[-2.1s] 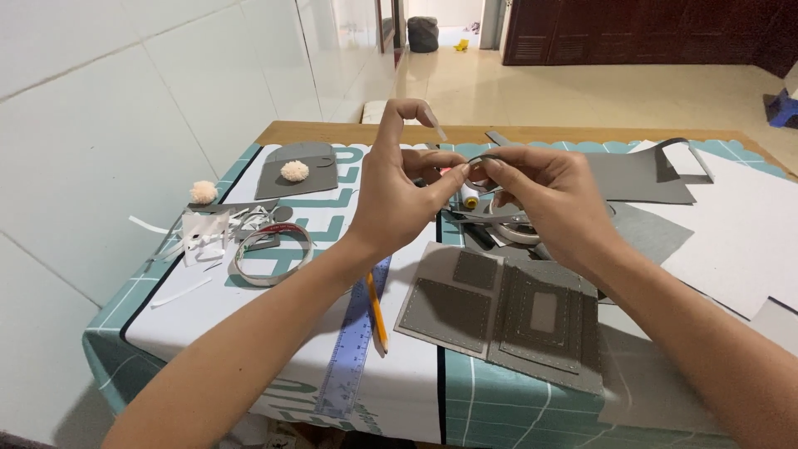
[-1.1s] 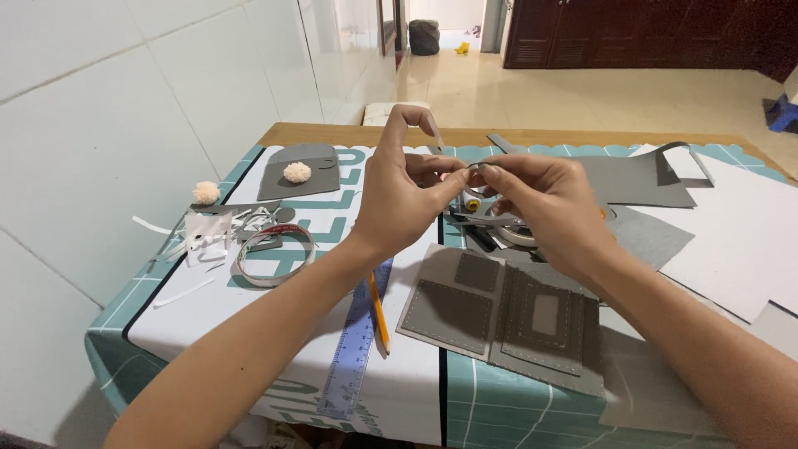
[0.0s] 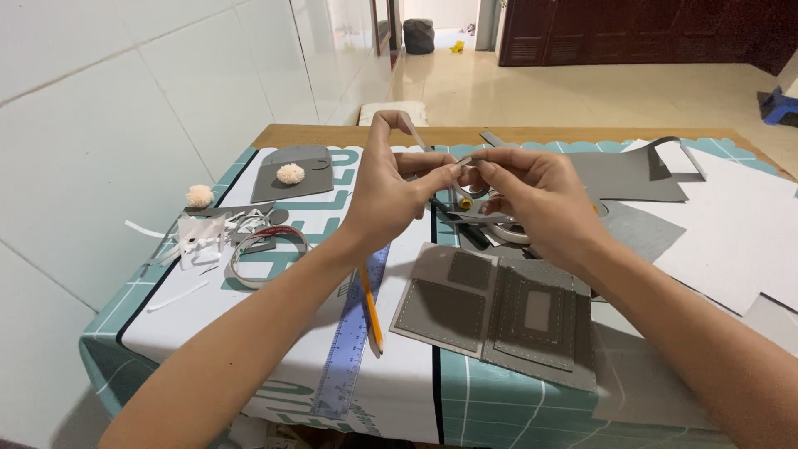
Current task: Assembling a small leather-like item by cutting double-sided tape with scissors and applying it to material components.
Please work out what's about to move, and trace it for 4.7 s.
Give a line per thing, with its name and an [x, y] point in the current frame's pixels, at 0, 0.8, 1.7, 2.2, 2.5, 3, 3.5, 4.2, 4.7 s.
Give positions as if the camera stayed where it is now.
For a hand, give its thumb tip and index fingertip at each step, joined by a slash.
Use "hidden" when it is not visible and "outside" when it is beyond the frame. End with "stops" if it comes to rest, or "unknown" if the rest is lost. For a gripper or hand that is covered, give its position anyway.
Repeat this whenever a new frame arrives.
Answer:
thin gray strip loop: [470, 177] [470, 183] [479, 189] [484, 186] [474, 182] [469, 183] [472, 188] stops
left hand: [458, 173]/[425, 130] [456, 171]/[426, 138] [468, 187]/[447, 149] [471, 187]/[459, 158] [463, 175]/[432, 120] [458, 172]/[425, 124] [462, 180]/[435, 127] [458, 179]/[438, 135] [459, 182]/[436, 136]
right hand: [483, 169]/[467, 161] [481, 167]/[470, 172] [484, 171]/[475, 176] [488, 168]/[482, 175] [479, 174]/[474, 169] [479, 175]/[468, 168] [471, 175]/[463, 168] [472, 173]/[460, 173] [472, 174]/[460, 175]

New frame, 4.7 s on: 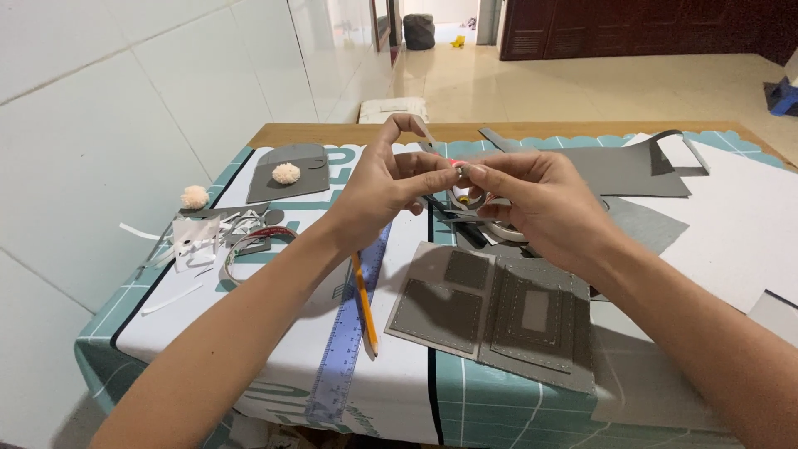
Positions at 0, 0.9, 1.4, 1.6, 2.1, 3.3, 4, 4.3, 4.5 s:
right hand: [468, 170]/[457, 171] [468, 175]/[455, 170] [462, 180]/[451, 182] [465, 184]/[450, 187] [466, 187]/[456, 181] [467, 186]/[458, 172] [467, 188]/[454, 178] stops

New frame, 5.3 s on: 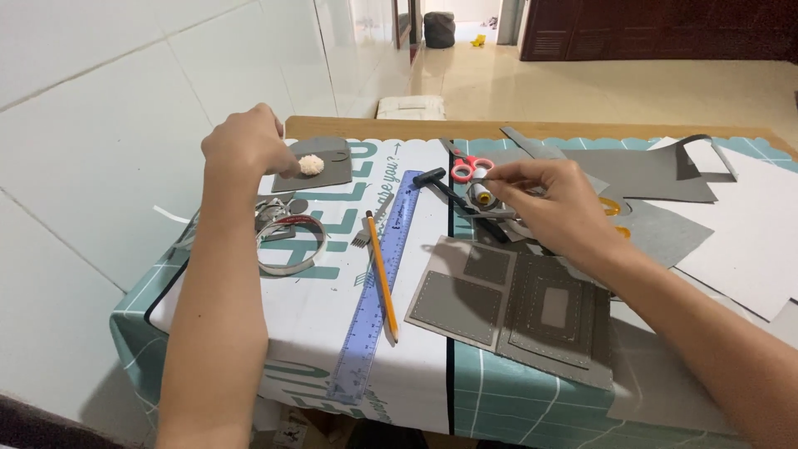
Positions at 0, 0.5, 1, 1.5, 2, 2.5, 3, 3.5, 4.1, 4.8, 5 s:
left hand: [286, 176]/[275, 141] [440, 188]/[465, 139] [440, 197]/[472, 148] [458, 182]/[469, 107] [476, 163]/[462, 121] [479, 198]/[472, 138] [472, 151]/[475, 141] [474, 172]/[473, 107] [472, 157]/[468, 109] [478, 168]/[478, 116] [478, 161]/[476, 107]
right hand: [489, 183]/[482, 186] [487, 180]/[473, 187] [493, 183]/[484, 190] [503, 171]/[491, 179] [489, 183]/[482, 179] [491, 185]/[490, 172] [502, 173]/[504, 162] [497, 175]/[499, 167] [491, 179]/[486, 166] [497, 175]/[493, 173] [498, 171]/[495, 169]

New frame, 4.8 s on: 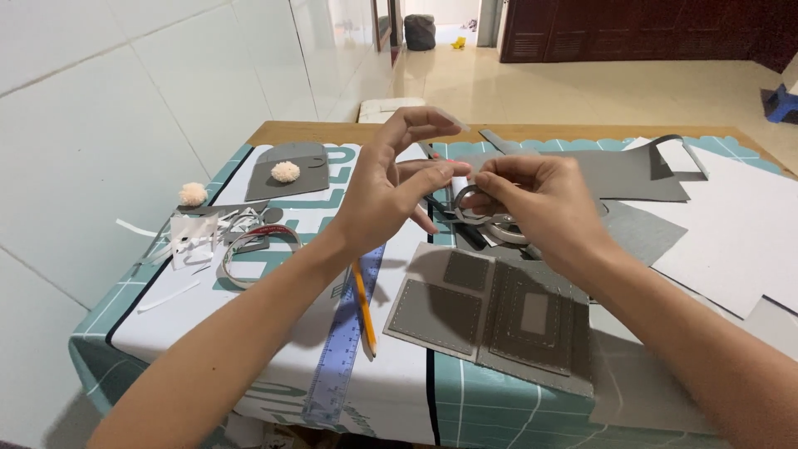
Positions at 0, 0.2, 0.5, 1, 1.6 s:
thin gray strip loop: [474, 203] [474, 199] [478, 191] [476, 183] [468, 184]
left hand: [455, 172]/[454, 118] [455, 165]/[451, 109] [454, 160]/[399, 86] [466, 189]/[415, 95] [457, 187]/[418, 91]
right hand: [476, 178]/[473, 176] [478, 174]/[474, 172] [483, 168]/[480, 167] [480, 160]/[475, 158] [465, 179]/[458, 178]

